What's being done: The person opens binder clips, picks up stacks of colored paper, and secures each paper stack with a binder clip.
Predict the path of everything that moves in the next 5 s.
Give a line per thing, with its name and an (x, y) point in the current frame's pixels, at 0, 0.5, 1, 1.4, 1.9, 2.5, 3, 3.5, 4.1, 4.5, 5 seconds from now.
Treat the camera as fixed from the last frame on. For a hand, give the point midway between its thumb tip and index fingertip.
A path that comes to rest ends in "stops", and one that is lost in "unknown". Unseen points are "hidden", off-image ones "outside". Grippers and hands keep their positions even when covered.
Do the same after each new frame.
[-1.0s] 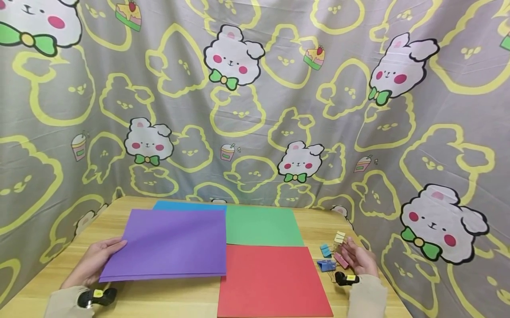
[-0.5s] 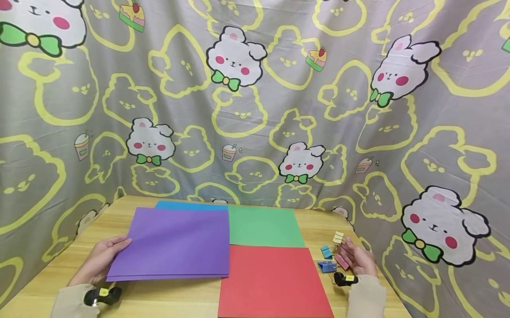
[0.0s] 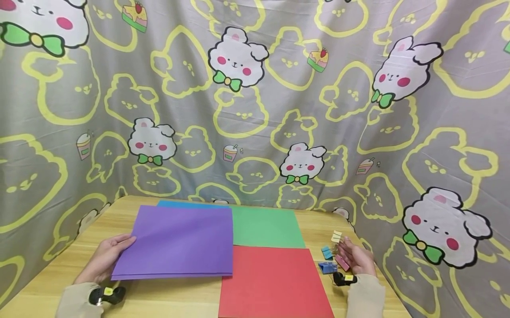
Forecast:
yellow binder clip: (336, 237) (337, 233) (334, 232) (332, 231) (330, 230) (328, 229) (325, 227) (322, 228) (317, 226) (316, 226) (313, 227)
right hand: (345, 239) (346, 237) (343, 234) (341, 233) (338, 231) (338, 231) (335, 231) (331, 230) (328, 228) (325, 226) (322, 227)

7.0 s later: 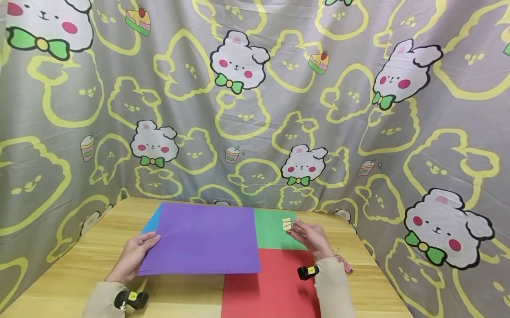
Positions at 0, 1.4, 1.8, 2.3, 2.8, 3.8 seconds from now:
purple paper stack: (203, 238) (211, 238) (212, 238) (212, 237) (223, 229) (229, 226)
yellow binder clip: (287, 224) (267, 226) (262, 227) (260, 227) (269, 223) (273, 222)
left hand: (157, 236) (164, 237) (165, 236) (166, 236) (179, 226) (184, 222)
right hand: (294, 224) (275, 227) (270, 227) (269, 225) (279, 223) (284, 220)

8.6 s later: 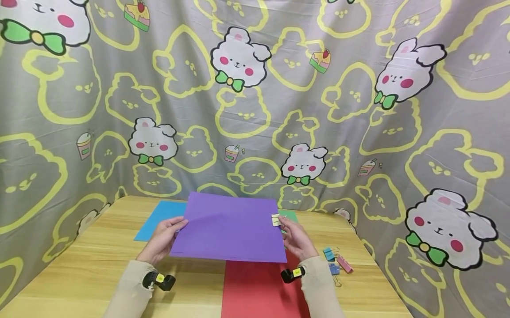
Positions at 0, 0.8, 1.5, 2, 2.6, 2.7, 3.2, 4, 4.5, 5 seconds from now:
purple paper stack: (231, 228) (231, 229) (230, 227) (230, 228) (225, 230) (224, 230) (218, 233) (206, 238) (198, 243) (187, 257)
yellow binder clip: (276, 220) (276, 219) (276, 217) (275, 217) (272, 218) (271, 218) (265, 220) (255, 224) (249, 229) (238, 240)
left hand: (187, 221) (187, 218) (186, 217) (184, 217) (180, 219) (179, 219) (172, 221) (160, 226) (153, 230) (144, 242)
right hand: (279, 219) (280, 218) (279, 217) (277, 217) (273, 218) (273, 218) (267, 220) (256, 223) (248, 228) (236, 238)

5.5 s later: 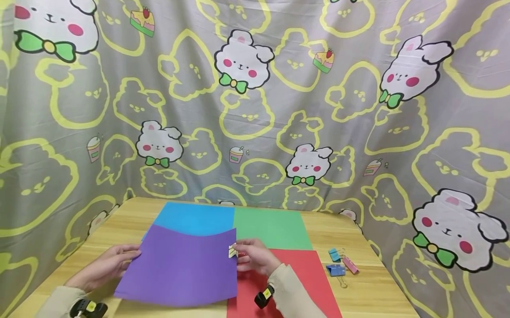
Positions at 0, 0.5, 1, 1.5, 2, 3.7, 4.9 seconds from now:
yellow binder clip: (233, 251) (226, 259) (228, 261) stops
left hand: (136, 253) (126, 263) (126, 265) (124, 265) (119, 265) (154, 233) (153, 232)
right hand: (232, 247) (227, 256) (229, 257) (231, 256) (236, 255) (338, 240) (349, 262)

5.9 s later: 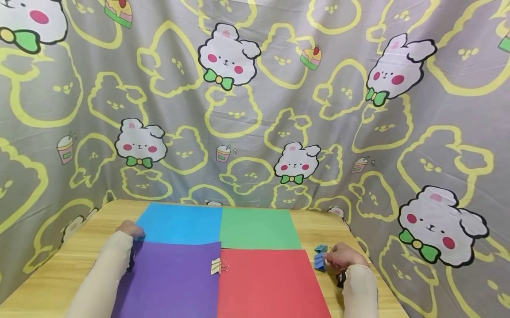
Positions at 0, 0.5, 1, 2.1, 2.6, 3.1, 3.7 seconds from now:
blue binder clip: (320, 262) (315, 258) (318, 244) (319, 232) (318, 231) stops
right hand: (329, 263) (326, 255) (330, 237) (332, 229) stops

